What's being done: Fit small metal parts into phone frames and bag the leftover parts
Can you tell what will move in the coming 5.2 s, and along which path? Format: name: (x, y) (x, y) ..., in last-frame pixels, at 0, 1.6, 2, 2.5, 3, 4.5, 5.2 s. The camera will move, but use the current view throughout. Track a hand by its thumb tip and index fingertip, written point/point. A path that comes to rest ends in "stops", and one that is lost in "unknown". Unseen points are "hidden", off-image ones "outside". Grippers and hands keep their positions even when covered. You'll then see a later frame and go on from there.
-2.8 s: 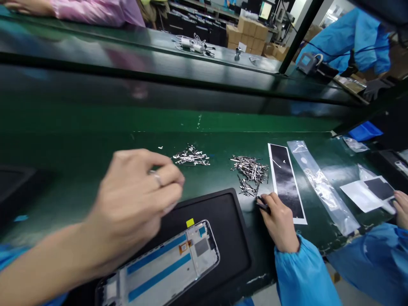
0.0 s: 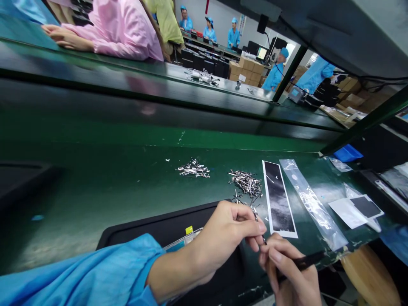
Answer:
black tweezers: (303, 263) (264, 294) (239, 248) (236, 245) (229, 257) (182, 304) (181, 303)
thin black metal strip: (260, 229) (215, 272) (202, 245) (197, 242) (180, 257) (185, 252) (185, 252)
left hand: (268, 228)/(263, 242) (200, 271)/(210, 290) (194, 246)/(194, 263) (187, 244)/(187, 259) (168, 243)/(172, 257) (169, 249)/(171, 263) (171, 252)/(171, 264)
right hand: (272, 249)/(263, 251) (220, 278)/(212, 288) (211, 245)/(208, 258) (207, 243)/(208, 253) (216, 250)/(212, 247) (203, 272)/(187, 260) (199, 269)/(188, 261)

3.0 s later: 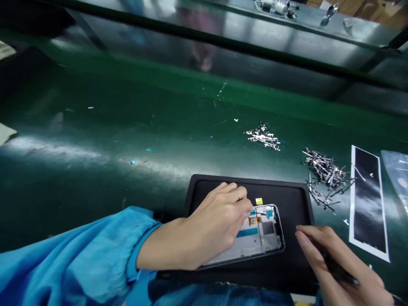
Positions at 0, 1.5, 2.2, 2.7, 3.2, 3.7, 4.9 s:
black tweezers: (333, 265) (261, 269) (260, 268) (262, 274) (261, 272) (259, 275) (247, 276)
left hand: (248, 210)/(248, 222) (245, 213)/(246, 226) (247, 217)/(245, 226) (254, 212)/(257, 209) (251, 216)/(252, 217) (247, 203)/(243, 219) (234, 202)/(240, 212)
right hand: (303, 243)/(301, 238) (279, 250)/(259, 229) (277, 246)/(259, 230) (276, 253)/(259, 232) (275, 251)/(258, 229) (272, 248)/(254, 229) (259, 248)/(245, 229)

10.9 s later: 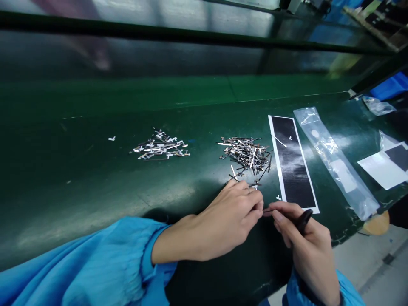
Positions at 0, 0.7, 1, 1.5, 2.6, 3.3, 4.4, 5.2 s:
black tweezers: (302, 222) (261, 256) (245, 252) (297, 253) (312, 260) (359, 257) (343, 226) (343, 240)
thin black metal strip: hidden hidden (240, 223) (262, 229) (254, 246) hidden hidden (280, 223)
thin black metal strip: (266, 210) (256, 209) (240, 195) (225, 198) stops
left hand: (258, 208)/(256, 220) (258, 207)/(256, 214) (232, 194)/(232, 205) (257, 232)/(264, 240) (259, 245)/(261, 255) (284, 233)/(287, 232) (285, 237)/(289, 226) (282, 226)/(293, 228)
right hand: (274, 214)/(268, 206) (254, 240)/(249, 237) (252, 237)/(244, 240) (265, 239)/(265, 249) (303, 245)/(288, 243) (326, 242)/(325, 235) (320, 214)/(321, 213) (324, 234)/(320, 232)

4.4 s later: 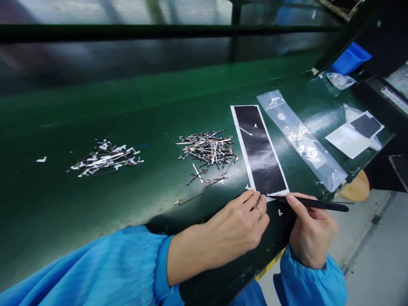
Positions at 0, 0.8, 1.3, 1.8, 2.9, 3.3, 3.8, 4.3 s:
black tweezers: (309, 202) (305, 217) (305, 219) (305, 219) (304, 219) (307, 223) (322, 238) (298, 228)
thin black metal strip: hidden (250, 213) (248, 218) (248, 219) (247, 218) (248, 216) (234, 224) (199, 237)
left hand: (258, 225)/(263, 213) (251, 215)/(263, 214) (249, 221)/(262, 224) (251, 221)/(263, 225) (251, 221)/(262, 224) (252, 217)/(260, 224) (242, 222)/(244, 238) (190, 201)/(193, 206)
right hand: (289, 195)/(291, 194) (289, 215)/(286, 213) (285, 217)/(284, 216) (286, 215)/(284, 212) (286, 214)/(286, 213) (285, 217)/(287, 216) (292, 223)/(300, 224) (277, 220)/(284, 220)

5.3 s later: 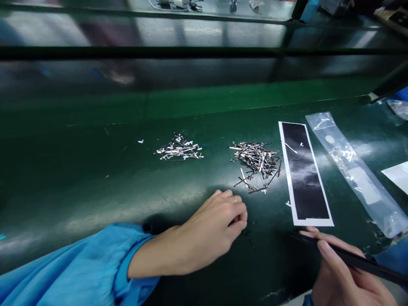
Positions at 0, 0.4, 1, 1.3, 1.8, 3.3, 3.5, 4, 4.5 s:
black tweezers: (351, 257) (355, 261) (293, 230) (317, 251) (316, 259) (359, 242) (359, 241) (384, 259) (375, 273)
thin black metal strip: hidden (265, 187) (276, 223) (283, 226) (291, 234) hidden hidden hidden (294, 248)
left hand: (244, 217)/(240, 231) (252, 194)/(255, 196) (271, 212)/(276, 227) (290, 234)/(290, 217) (301, 236)/(294, 244) (295, 251)/(297, 238) (296, 250)/(298, 239) (292, 239)/(301, 245) (294, 251)/(303, 259)
right hand: (320, 241)/(324, 241) (320, 243)/(325, 244) (280, 235)/(279, 234) (289, 246)/(290, 265) (286, 250)/(285, 265) (325, 225)/(327, 224) (326, 225)/(328, 225) (348, 241)/(345, 238) (335, 259)/(339, 258)

